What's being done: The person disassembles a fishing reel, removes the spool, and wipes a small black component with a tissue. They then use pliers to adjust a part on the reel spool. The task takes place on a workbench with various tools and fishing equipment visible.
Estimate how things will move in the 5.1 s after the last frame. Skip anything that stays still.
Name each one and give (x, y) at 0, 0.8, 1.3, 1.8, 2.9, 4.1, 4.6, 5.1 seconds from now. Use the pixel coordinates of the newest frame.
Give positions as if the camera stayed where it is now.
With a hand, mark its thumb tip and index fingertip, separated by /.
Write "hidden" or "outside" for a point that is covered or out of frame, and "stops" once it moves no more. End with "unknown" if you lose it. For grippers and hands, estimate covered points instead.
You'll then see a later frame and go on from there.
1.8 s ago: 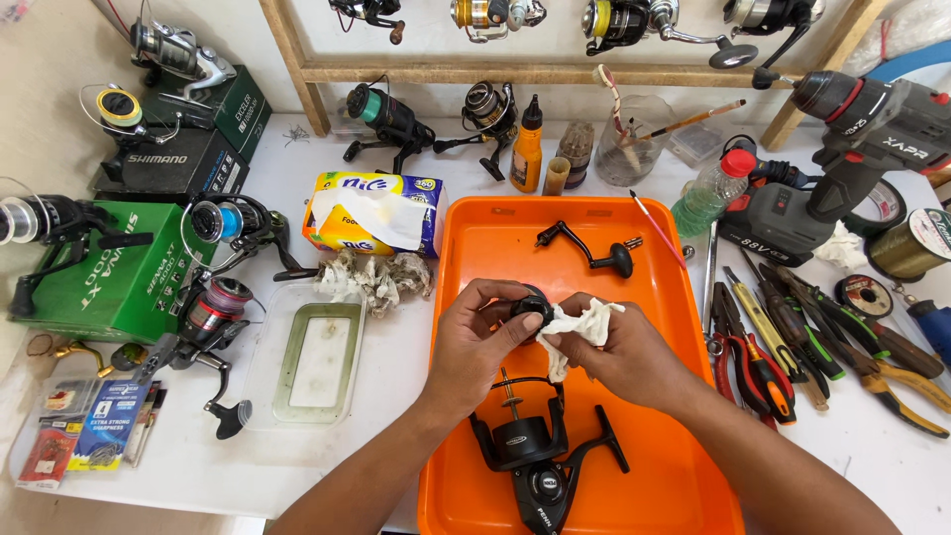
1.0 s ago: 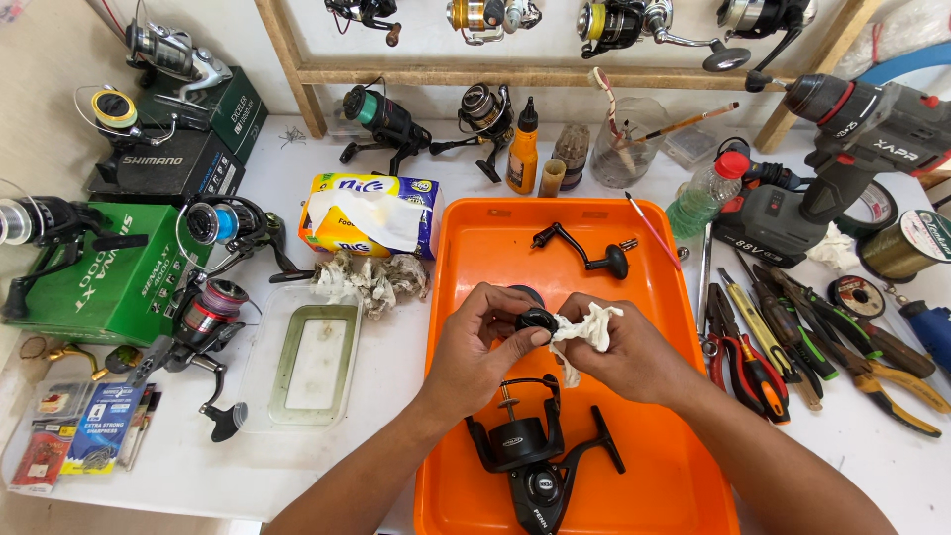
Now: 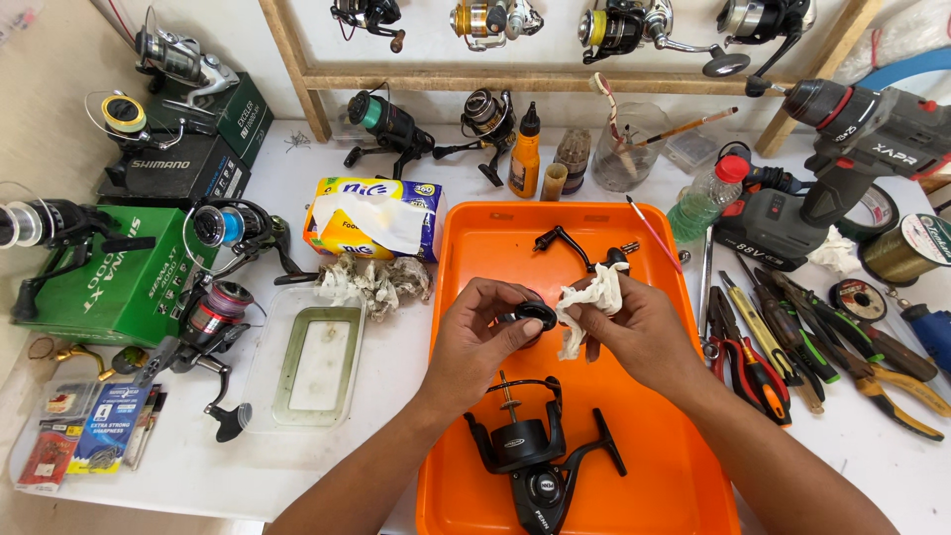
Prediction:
small round black drag knob: (533, 315) (515, 300) (534, 316) (540, 321) (544, 314) (548, 330) (542, 315) (547, 329)
crumpled white tissue: (590, 300) (581, 312) (578, 320) (578, 317) (595, 295) (579, 319) (582, 328) (584, 337)
left hand: (543, 323)/(521, 301) (517, 303)/(500, 288) (544, 325)/(540, 294) (550, 332)/(547, 308) (530, 319)/(533, 291) (540, 323)/(552, 303) (537, 325)/(539, 291) (534, 322)/(555, 301)
right hand: (574, 311)/(571, 297) (570, 317)/(556, 300) (560, 330)/(557, 321) (563, 330)/(551, 328) (573, 302)/(590, 304) (582, 332)/(583, 326) (563, 323)/(571, 327) (568, 338)/(574, 327)

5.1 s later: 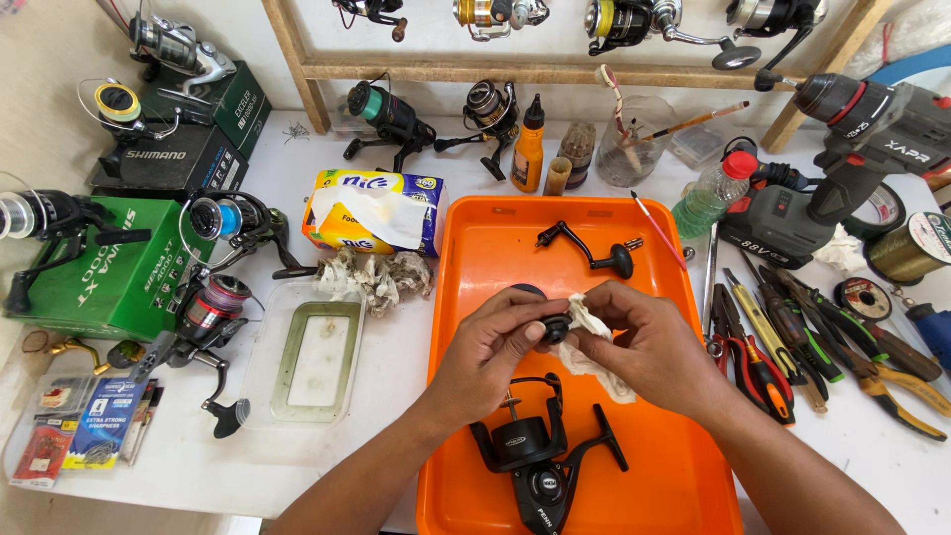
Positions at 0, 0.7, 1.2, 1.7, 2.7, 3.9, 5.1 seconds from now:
small round black drag knob: (551, 328) (549, 328) (548, 336) (547, 344) (544, 343) (496, 279) (551, 250)
crumpled white tissue: (588, 336) (585, 336) (552, 365) (585, 340) (583, 354) (621, 344) (621, 361)
left hand: (539, 321)/(560, 299) (557, 337)/(558, 311) (546, 379)/(558, 345) (558, 355)/(564, 329) (568, 355)/(562, 315) (496, 286)/(498, 259) (469, 272)/(465, 245)
right hand: (572, 337)/(578, 325) (577, 337)/(584, 331) (566, 356)/(574, 362) (582, 345)/(592, 335) (582, 348)/(575, 338) (630, 331)/(613, 308) (559, 278)/(550, 229)

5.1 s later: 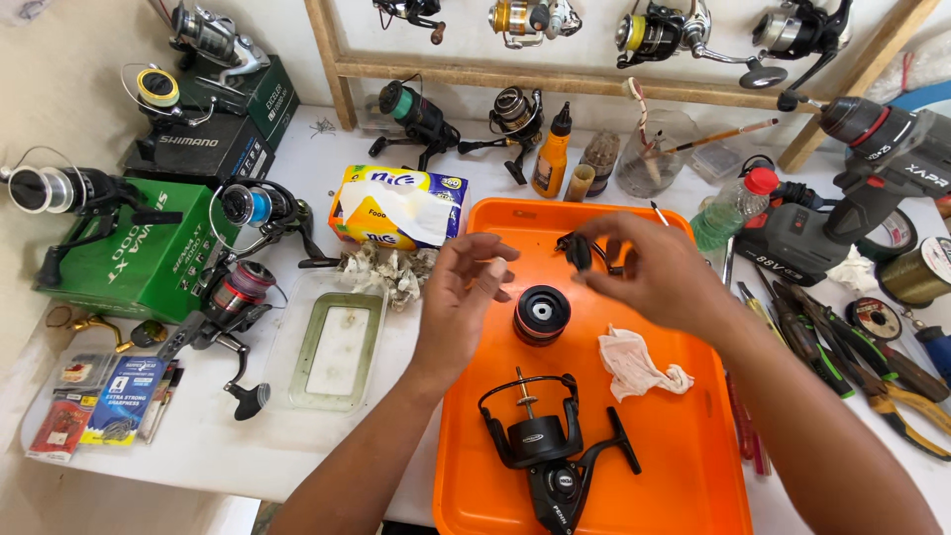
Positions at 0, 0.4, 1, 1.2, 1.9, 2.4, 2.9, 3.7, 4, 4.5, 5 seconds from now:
small round black drag knob: (578, 251) (507, 236) stops
black reel spool with red rim: (541, 315) (541, 315) (541, 315) (541, 315) (544, 312) (539, 305) (538, 301) (526, 284) (525, 283) (534, 289) (532, 286)
small black-handled screwdriver: hidden hidden hidden hidden hidden hidden hidden (732, 329) (674, 349) (675, 330) (675, 330)
red and black needle-nose pliers: (786, 371) (786, 371) (786, 371) (786, 371) (786, 371) (786, 371) (786, 371) (786, 371) (786, 371) (786, 371) (768, 352)
left hand: (502, 267)/(497, 242) (510, 271)/(506, 250) (497, 255)/(496, 266) (537, 294)/(525, 265) (556, 342)/(541, 276) (549, 332)/(535, 283) (551, 329)/(532, 278) (543, 304)/(521, 259) (547, 305)/(525, 248) (552, 317)/(535, 254) (553, 317)/(531, 253)
right hand: (586, 278)/(579, 230) (518, 253)/(502, 223) (549, 306)/(550, 267) (581, 322)/(580, 287) (750, 266)/(749, 256) (768, 357)/(783, 356) (776, 371)/(785, 379) (729, 302)/(735, 297) (661, 309)/(675, 300) (730, 301)/(748, 306) (741, 377)/(783, 376)

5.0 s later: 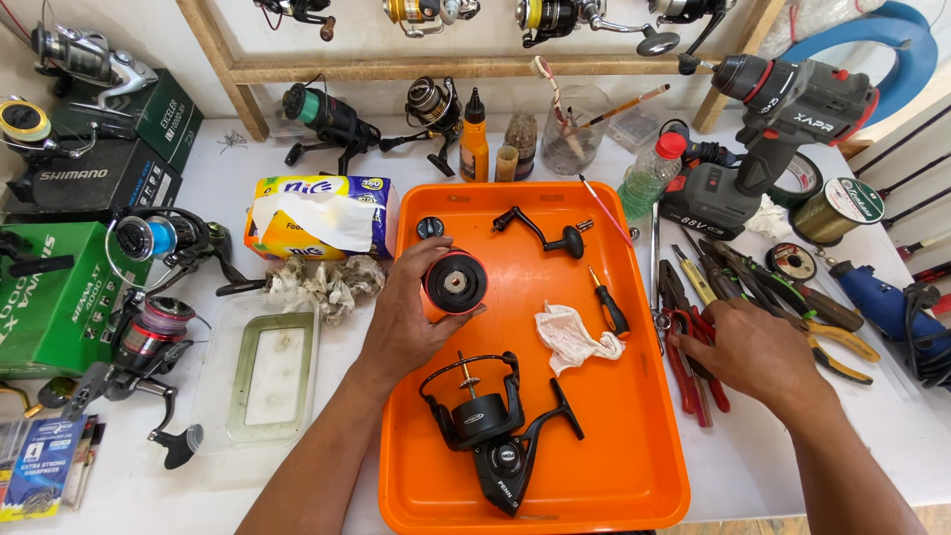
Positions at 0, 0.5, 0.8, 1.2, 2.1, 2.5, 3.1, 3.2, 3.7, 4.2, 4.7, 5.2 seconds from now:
black reel spool with red rim: (453, 284) (448, 294) (435, 301) (436, 309) (440, 299) (435, 296) (443, 293) stops
red and black needle-nose pliers: (684, 315) (682, 290) (528, 304) (468, 292) (486, 285) (486, 284) (492, 283) (493, 283) (494, 281) (493, 279) (494, 297) (487, 304)
left hand: (480, 311)/(447, 251) (479, 319)/(439, 261) (480, 324)/(430, 258) (486, 329)/(438, 270) (483, 338)/(435, 257) (477, 327)/(431, 255) (478, 318)/(442, 253) (480, 321)/(446, 255) (480, 322)/(447, 251) (479, 320)/(441, 249) (483, 317)/(440, 255) (483, 313)/(433, 259)
right hand: (672, 339)/(710, 332) (697, 262)/(658, 280) (550, 325)/(539, 313) (467, 317)/(482, 305) (552, 275)/(524, 266) (526, 268)/(526, 269) (529, 271)/(528, 274) (532, 271)/(528, 273) (529, 270)/(528, 272) (528, 267)/(535, 270) (536, 294)/(530, 292) (535, 298)/(523, 295)

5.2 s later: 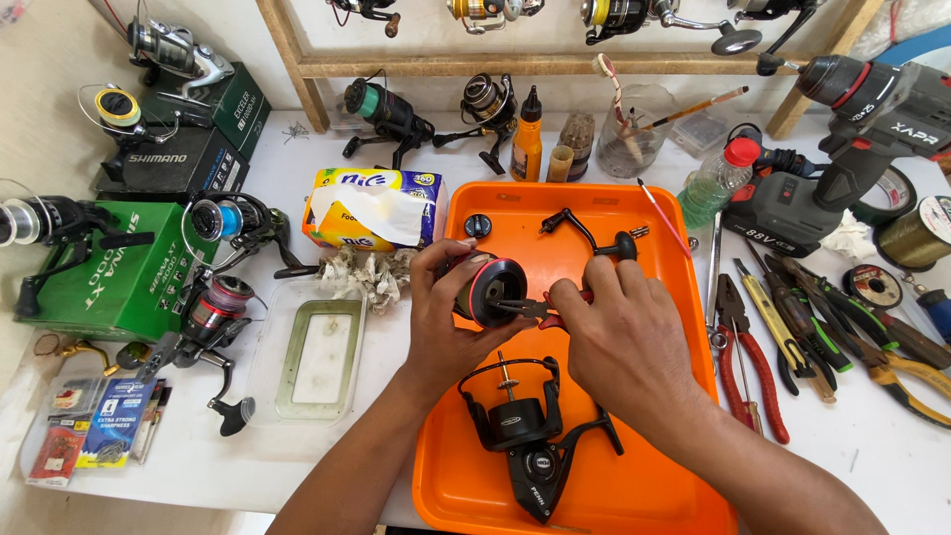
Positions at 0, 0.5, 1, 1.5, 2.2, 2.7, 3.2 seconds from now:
black reel spool with red rim: (490, 291) (486, 290) (485, 288) (491, 295) (495, 309) stops
red and black needle-nose pliers: (541, 311) (535, 314) (535, 310) (559, 293) (553, 303) stops
left hand: (530, 316)/(484, 258) (527, 307)/(472, 263) (524, 302)/(477, 259) (528, 318)/(493, 251) (527, 340)/(514, 264) (524, 342)/(519, 266) (525, 336)/(511, 261)
right hand: (584, 305)/(571, 301) (578, 320)/(564, 311) (572, 318)/(564, 310) (595, 296)/(589, 287) (586, 294)/(577, 292) stops

